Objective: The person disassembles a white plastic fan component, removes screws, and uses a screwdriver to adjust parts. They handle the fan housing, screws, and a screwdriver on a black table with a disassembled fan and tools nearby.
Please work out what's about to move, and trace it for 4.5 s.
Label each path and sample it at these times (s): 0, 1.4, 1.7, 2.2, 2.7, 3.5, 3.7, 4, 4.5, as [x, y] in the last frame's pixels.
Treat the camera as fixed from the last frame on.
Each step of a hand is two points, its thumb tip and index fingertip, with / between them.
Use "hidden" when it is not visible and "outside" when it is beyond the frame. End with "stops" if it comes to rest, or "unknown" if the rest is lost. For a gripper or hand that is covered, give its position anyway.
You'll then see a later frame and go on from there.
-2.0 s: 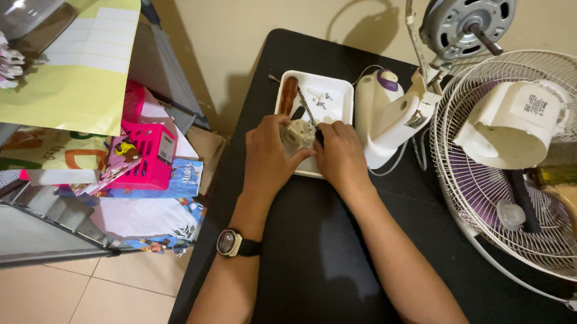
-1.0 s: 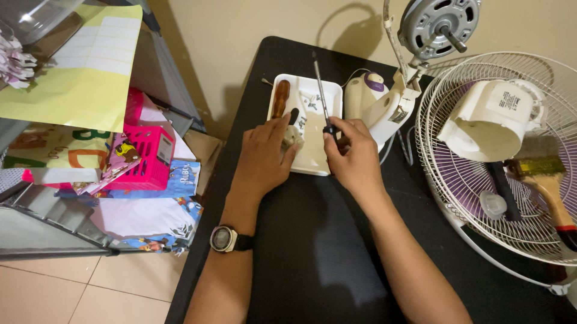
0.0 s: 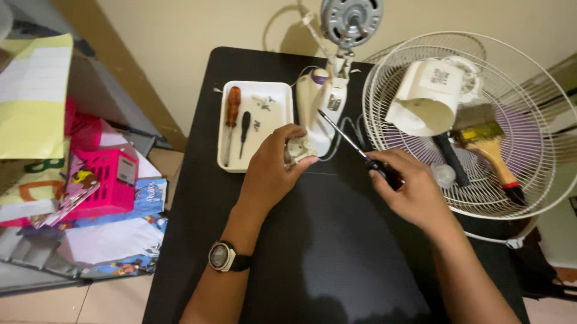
small white plastic fan gearbox: [298, 148] [403, 144] [399, 143] [400, 142] [398, 132] [398, 123] [397, 125] stops
long screwdriver with black and red handle: [367, 159] [439, 173] [438, 172] [438, 172] [447, 163] [472, 146] stops
left hand: [316, 160]/[297, 128] [401, 157]/[406, 125] [402, 157]/[400, 121] [405, 155]/[400, 123] [402, 149]/[398, 114] [396, 137]/[402, 110] [398, 139]/[405, 112] stops
right hand: [371, 176]/[368, 155] [440, 186]/[440, 167] [441, 186]/[441, 167] [441, 185]/[440, 166] [448, 178]/[449, 161] [484, 155]/[481, 140] [480, 151]/[482, 141] [477, 154]/[478, 145] [477, 154]/[478, 145]

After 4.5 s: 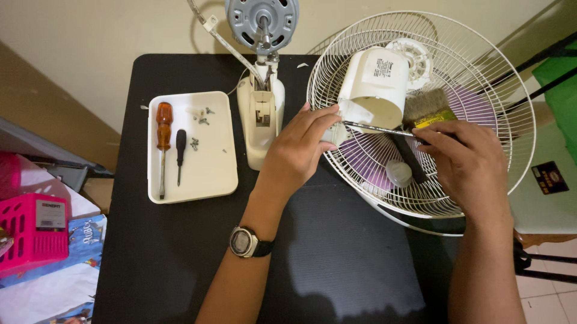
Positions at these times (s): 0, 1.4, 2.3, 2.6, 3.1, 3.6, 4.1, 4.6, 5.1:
long screwdriver with black and red handle: [414, 135] [417, 135] [418, 135] [420, 139] [420, 135] [420, 140] [420, 135] [421, 136] [425, 139]
left hand: [336, 145]/[337, 116] [339, 143]/[341, 117] [336, 146]/[340, 119] [335, 147]/[342, 119] [336, 146]/[342, 118] [338, 147]/[342, 118] [343, 141]/[343, 115] [340, 143]/[345, 119] [346, 156]/[343, 126]
right hand: [423, 145]/[423, 135] [427, 144]/[422, 134] [440, 139]/[425, 134] [419, 151]/[428, 133] [444, 141]/[428, 134] [415, 148]/[425, 135] [436, 140]/[419, 129] [421, 144]/[420, 139] [416, 145]/[426, 135]

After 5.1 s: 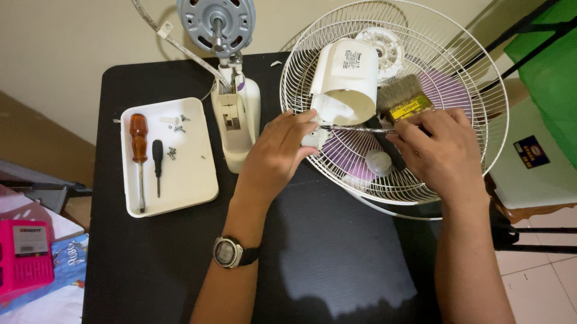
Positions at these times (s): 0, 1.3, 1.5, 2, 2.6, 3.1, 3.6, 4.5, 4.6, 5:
small white plastic fan gearbox: [315, 134] [323, 137] stops
long screwdriver with black and red handle: [397, 131] [400, 135] [401, 137] [401, 138] stops
left hand: [321, 154]/[314, 125] [320, 149]/[324, 128] [322, 150]/[326, 130] [324, 149]/[327, 131] [324, 146]/[327, 130] [326, 146]/[326, 133] stops
right hand: [389, 138]/[398, 127] [399, 137]/[401, 131] [394, 140]/[402, 136] [398, 140]/[399, 136] [392, 138]/[395, 134] [388, 142]/[392, 142] [387, 143]/[389, 140] [392, 149]/[381, 138] stops

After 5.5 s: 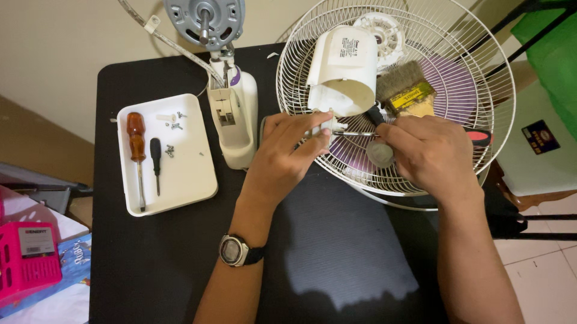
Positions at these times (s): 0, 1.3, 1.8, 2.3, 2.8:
long screwdriver with black and red handle: [408, 136] [405, 135] [409, 133] [410, 133] [419, 129]
left hand: [328, 145]/[326, 135] [333, 155]/[325, 127] stops
right hand: [389, 137]/[383, 132] [391, 141]/[382, 130] [386, 135]/[386, 128] [391, 136]/[384, 128] [403, 134]/[382, 119]

